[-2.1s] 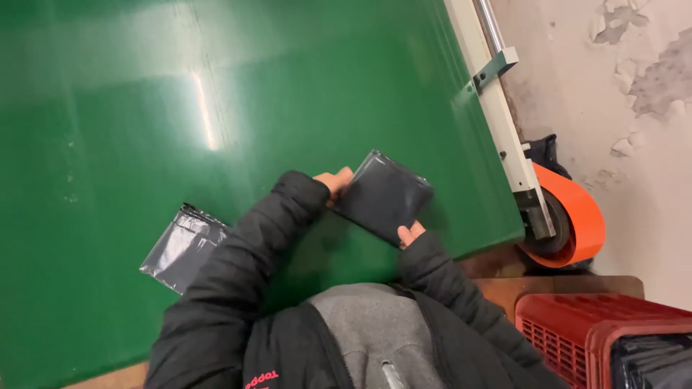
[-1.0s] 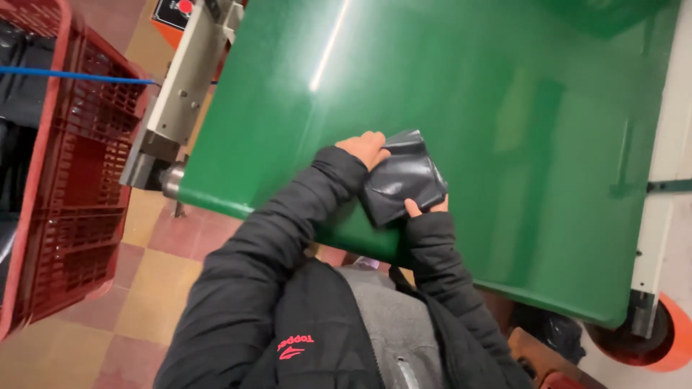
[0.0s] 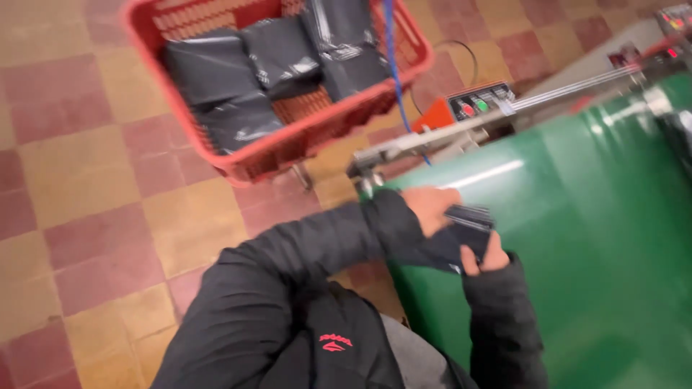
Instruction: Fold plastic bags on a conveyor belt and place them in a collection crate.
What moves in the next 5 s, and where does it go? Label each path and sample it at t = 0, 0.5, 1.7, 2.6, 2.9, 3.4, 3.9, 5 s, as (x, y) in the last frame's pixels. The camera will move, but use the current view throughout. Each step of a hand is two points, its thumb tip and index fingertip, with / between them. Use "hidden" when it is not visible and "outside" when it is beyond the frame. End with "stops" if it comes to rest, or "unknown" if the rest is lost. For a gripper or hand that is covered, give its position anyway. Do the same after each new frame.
folded dark grey plastic bag bundle: (454, 238) (250, 106) (222, 36) (222, 36) (222, 36) (222, 36) hidden hidden
glossy black plastic bag bundle: hidden hidden (633, 137) (549, 235) (564, 251) (548, 258) (534, 239) (571, 262)
left hand: (451, 222)/(454, 208) (210, 69)/(213, 56) (380, 245)/(407, 219) (492, 263)/(503, 262) (481, 282)/(492, 280) (493, 253)/(500, 250) (427, 295)/(447, 282) (452, 229)/(468, 233)
right hand: (465, 250)/(479, 229) (263, 81)/(271, 56) (384, 278)/(410, 273) (469, 306)/(476, 313) (452, 307)/(451, 312) (466, 306)/(474, 310) (482, 294)/(465, 301) (455, 344)/(455, 323)

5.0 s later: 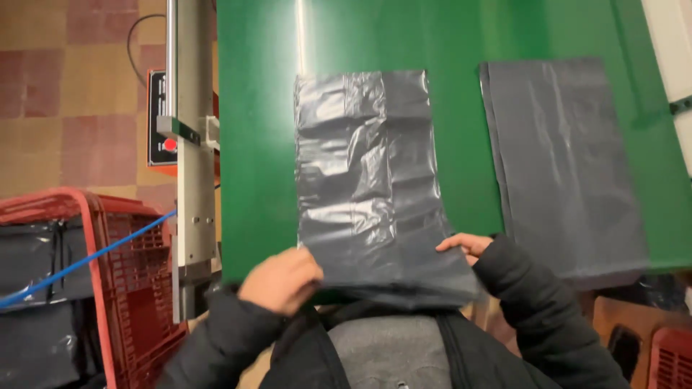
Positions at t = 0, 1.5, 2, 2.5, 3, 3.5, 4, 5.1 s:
glossy black plastic bag bundle: (373, 189) (383, 169) (408, 186) (421, 202) (453, 215) stops
matte dark grey plastic bag bundle: (562, 171) (562, 171) (562, 171) (562, 171) (593, 179) (607, 173) (593, 166) (646, 190)
left hand: (311, 288)/(317, 278) (291, 154)/(318, 159) (369, 228)/(368, 223) (385, 193)/(371, 199) (553, 291)/(578, 282) (624, 232)/(633, 226) (519, 133)/(505, 126) (563, 206)/(523, 175)
right hand: (462, 255)/(443, 243) (427, 188)/(415, 179) (377, 229)/(371, 210) (423, 215)/(418, 211) (571, 303)/(560, 296) (691, 244)/(673, 230) (621, 112)/(639, 82) (643, 214)/(641, 205)

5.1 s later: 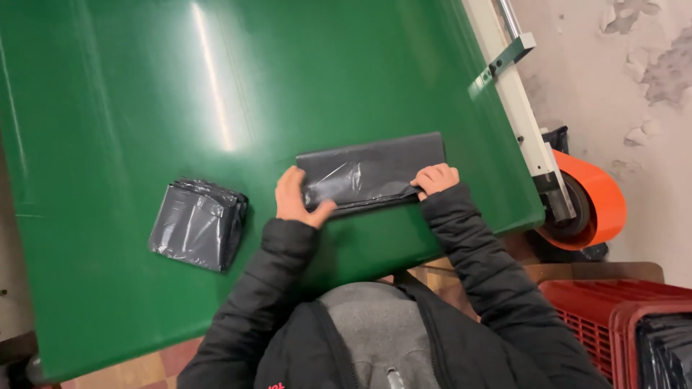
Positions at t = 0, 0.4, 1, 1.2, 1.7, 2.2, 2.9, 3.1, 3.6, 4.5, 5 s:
glossy black plastic bag bundle: (199, 225) (199, 225) (199, 225) (199, 225) (220, 233) (237, 240) hidden hidden hidden hidden hidden
matte dark grey plastic bag bundle: (371, 174) (376, 182) (418, 211) (426, 205) (209, 227) (237, 258) outside outside outside hidden hidden
glossy black plastic bag bundle: hidden hidden hidden hidden hidden hidden hidden outside outside (134, 294) (126, 293)
left hand: (322, 196)/(293, 169) (339, 215)/(338, 212) (380, 167)/(383, 195) (400, 190)/(388, 176) (182, 219)/(165, 212) (231, 229)/(222, 222) outside outside outside (184, 368)/(163, 348) (101, 314)/(95, 301)
right hand: (421, 190)/(415, 183) (417, 200)/(414, 195) (405, 248)/(404, 231) (429, 236)/(434, 233) (253, 228)/(251, 199) (270, 222)/(274, 172) outside outside (225, 347)/(228, 343) (237, 336)/(228, 308) (299, 294)/(288, 288)

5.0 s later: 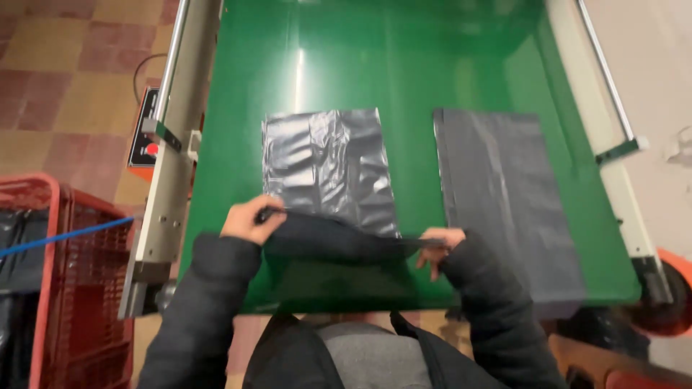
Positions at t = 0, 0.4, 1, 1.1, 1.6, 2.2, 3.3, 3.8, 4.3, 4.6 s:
glossy black plastic bag bundle: (329, 189) (341, 167) (340, 167) (342, 167) (343, 189) (359, 203) (358, 221) stops
matte dark grey plastic bag bundle: (506, 205) (506, 205) (506, 205) (506, 205) (506, 205) (506, 205) (506, 205) (492, 232) (481, 194) (460, 192)
left hand: (282, 215)/(280, 203) (288, 128)/(277, 123) (293, 126)/(283, 123) (305, 127)/(289, 110) (272, 161)/(316, 159) (323, 236)/(325, 226) (431, 291)/(443, 264) (501, 330)/(516, 324) (479, 159)/(479, 153) (433, 143)/(425, 138)
right hand: (428, 250)/(416, 245) (381, 130)/(393, 117) (367, 127)/(373, 111) (370, 133)/(377, 120) (394, 177)/(389, 170) (380, 220)/(382, 221) (437, 308)/(434, 304) (557, 343)/(548, 336) (576, 178)/(593, 164) (523, 148)/(530, 134)

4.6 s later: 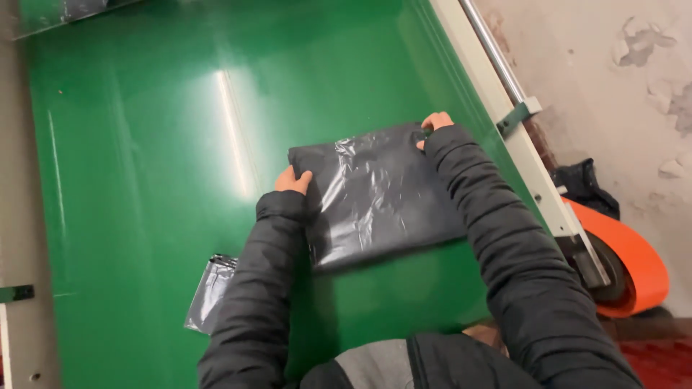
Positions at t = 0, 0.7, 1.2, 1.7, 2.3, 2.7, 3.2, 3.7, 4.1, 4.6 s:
glossy black plastic bag bundle: (212, 294) (212, 294) (212, 294) (212, 294) (212, 294) (212, 294) (238, 301) (195, 363) outside hidden
matte dark grey plastic bag bundle: (376, 194) (376, 196) (391, 222) (414, 238) (436, 241) (323, 263) (260, 294) (231, 340) outside outside
left hand: (310, 169)/(303, 163) (308, 188)/(340, 184) (354, 260)/(330, 233) (405, 292)/(393, 285) (411, 246)/(398, 242) (274, 297)/(262, 286) (229, 295)/(201, 275) (195, 358)/(183, 343) outside outside
right hand: (418, 143)/(423, 123) (404, 150)/(400, 140) (448, 241)/(439, 234) (402, 291)/(394, 271) (446, 265)/(442, 261) (338, 282)/(336, 251) (264, 313)/(273, 270) (209, 366)/(180, 326) outside outside

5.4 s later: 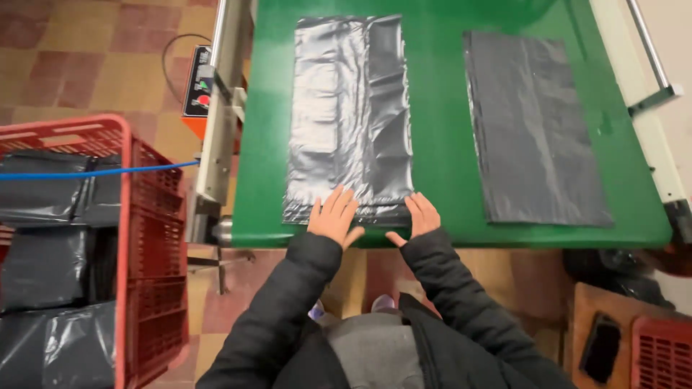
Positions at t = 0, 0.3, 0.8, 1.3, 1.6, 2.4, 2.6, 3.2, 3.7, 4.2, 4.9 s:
glossy black plastic bag bundle: (349, 119) (366, 115) (375, 119) (388, 123) (392, 123) (412, 132) (406, 129) (410, 127) (406, 148) (437, 141) (455, 162)
left hand: (361, 232)/(354, 201) (390, 207)/(390, 185) (385, 208)/(386, 198) (383, 211)/(390, 199) (382, 215)/(385, 212) (366, 94)/(360, 90) (361, 79)/(353, 77) (412, 133)/(412, 125) (342, 144)/(337, 137) (385, 177)/(390, 170) (434, 148)/(421, 150)
right hand: (389, 232)/(408, 198) (408, 227)/(425, 181) (408, 226)/(421, 183) (422, 229)/(426, 187) (430, 224)/(435, 187) (461, 115)/(467, 108) (451, 82)/(455, 72) (443, 96)/(442, 85) (458, 163)/(455, 156) (434, 174)/(429, 158) (463, 188)/(463, 186)

